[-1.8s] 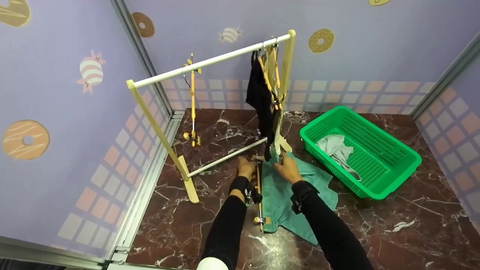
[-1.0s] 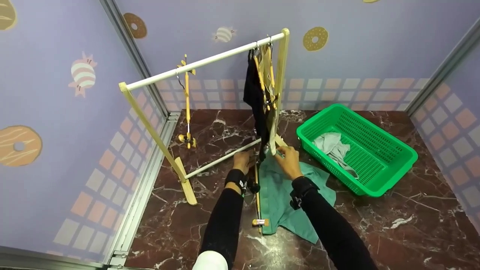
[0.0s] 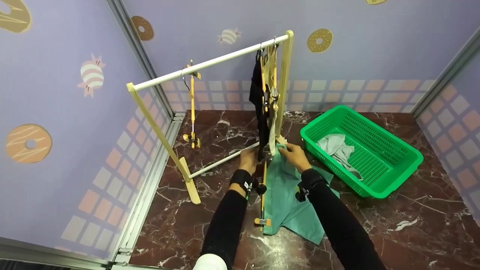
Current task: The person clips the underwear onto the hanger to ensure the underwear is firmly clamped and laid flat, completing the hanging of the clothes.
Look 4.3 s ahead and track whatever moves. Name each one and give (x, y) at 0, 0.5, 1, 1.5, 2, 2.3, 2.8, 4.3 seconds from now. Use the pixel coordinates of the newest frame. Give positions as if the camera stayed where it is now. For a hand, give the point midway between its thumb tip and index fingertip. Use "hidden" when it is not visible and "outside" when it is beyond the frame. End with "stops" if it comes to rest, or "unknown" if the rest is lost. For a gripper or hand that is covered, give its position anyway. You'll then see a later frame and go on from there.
left hand: (258, 147) (258, 149) (261, 150) (261, 146) (253, 148) (248, 153) (216, 159) (167, 144)
right hand: (279, 148) (276, 147) (275, 143) (277, 140) (270, 164) (261, 181) (255, 199) (261, 193)

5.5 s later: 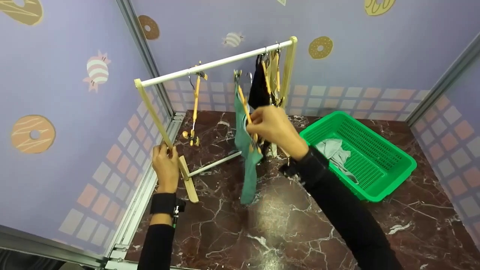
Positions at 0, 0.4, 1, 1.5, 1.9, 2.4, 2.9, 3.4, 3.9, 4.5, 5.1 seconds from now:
teal underwear: (247, 149) (251, 131) (256, 122) (253, 121) (250, 125) (252, 131) stops
wooden clip hanger: (247, 111) (254, 89) (258, 83) stops
left hand: (170, 142) (170, 142) (170, 141) (171, 142) (171, 141) (170, 141) (171, 141) (172, 143) (199, 159) (243, 169) (296, 173)
right hand: (246, 124) (255, 99) (257, 88) (260, 87) (253, 90) (275, 90) (318, 158) (364, 186) (387, 192) (375, 189) (371, 192)

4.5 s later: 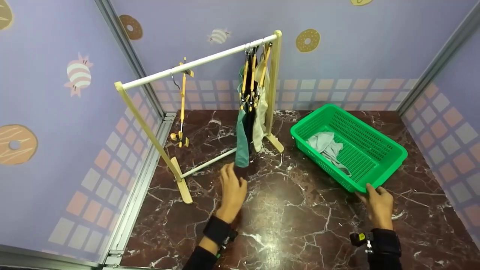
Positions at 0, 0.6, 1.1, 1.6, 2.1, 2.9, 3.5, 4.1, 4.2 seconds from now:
light gray underwear: (326, 148) (326, 148) (326, 148) (326, 148) (322, 142) (325, 142) (326, 142) (351, 146) (353, 143)
left hand: (235, 167) (289, 169) (337, 169) (349, 172) (352, 172) (352, 170) (350, 170) (356, 137) (354, 128)

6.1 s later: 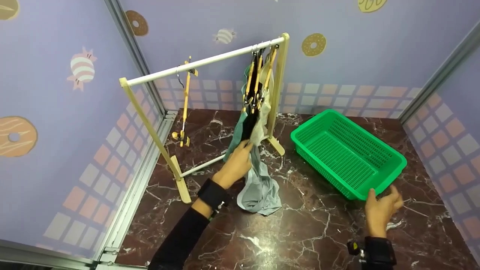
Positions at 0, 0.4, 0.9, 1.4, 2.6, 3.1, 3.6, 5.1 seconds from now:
light gray underwear: hidden (257, 189) (256, 185) (258, 190) (287, 203) (282, 200) (287, 195) (286, 196)

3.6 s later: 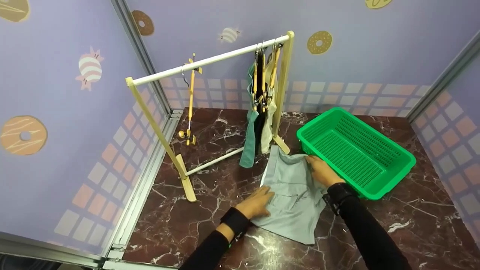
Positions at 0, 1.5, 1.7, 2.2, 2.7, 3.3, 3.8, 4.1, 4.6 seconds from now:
left hand: (269, 201) (270, 207) (270, 206) (253, 192) (182, 139) (147, 127) (157, 127) stops
right hand: (306, 160) (294, 162) (293, 164) (280, 170) (280, 181) (274, 185) (242, 173) (219, 152) (189, 120)

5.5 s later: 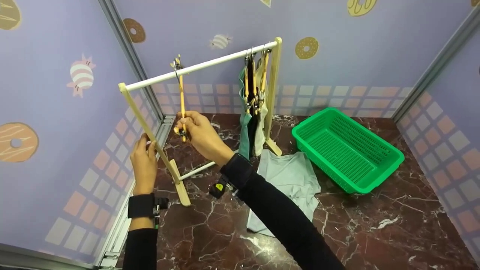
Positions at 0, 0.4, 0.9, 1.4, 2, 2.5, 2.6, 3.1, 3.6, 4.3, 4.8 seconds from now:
wooden clip hanger: (182, 99) (190, 113) (217, 176) (250, 180) stops
left hand: (149, 134) (148, 135) (149, 134) (149, 134) (149, 134) (165, 149) (181, 159) (234, 203) (235, 203) stops
right hand: (177, 115) (188, 133) (222, 193) (247, 196) (243, 192) (242, 197) (243, 197) (248, 216) (251, 218) (254, 211) (257, 205)

